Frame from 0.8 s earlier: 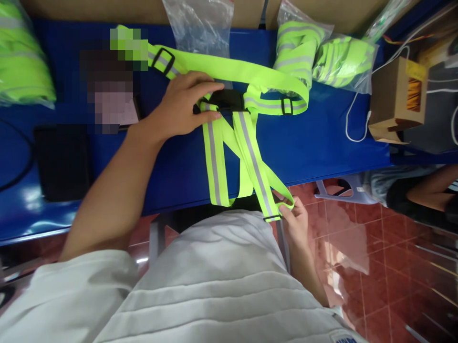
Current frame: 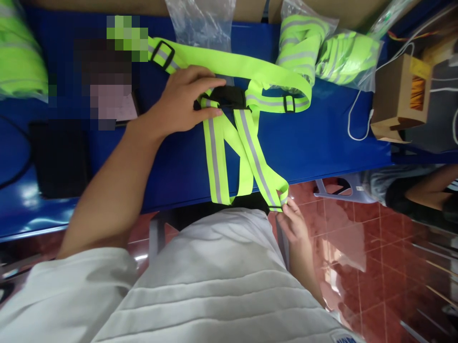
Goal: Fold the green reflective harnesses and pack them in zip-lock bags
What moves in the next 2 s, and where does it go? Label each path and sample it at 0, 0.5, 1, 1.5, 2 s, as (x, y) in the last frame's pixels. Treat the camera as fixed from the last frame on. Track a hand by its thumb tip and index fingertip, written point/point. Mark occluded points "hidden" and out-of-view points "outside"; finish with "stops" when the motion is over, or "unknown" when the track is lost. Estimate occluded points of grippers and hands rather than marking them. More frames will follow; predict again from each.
left hand: (223, 112)/(228, 82) (224, 111)/(227, 82) (224, 112)/(229, 81) (225, 114)/(223, 82) (263, 212)/(285, 200)

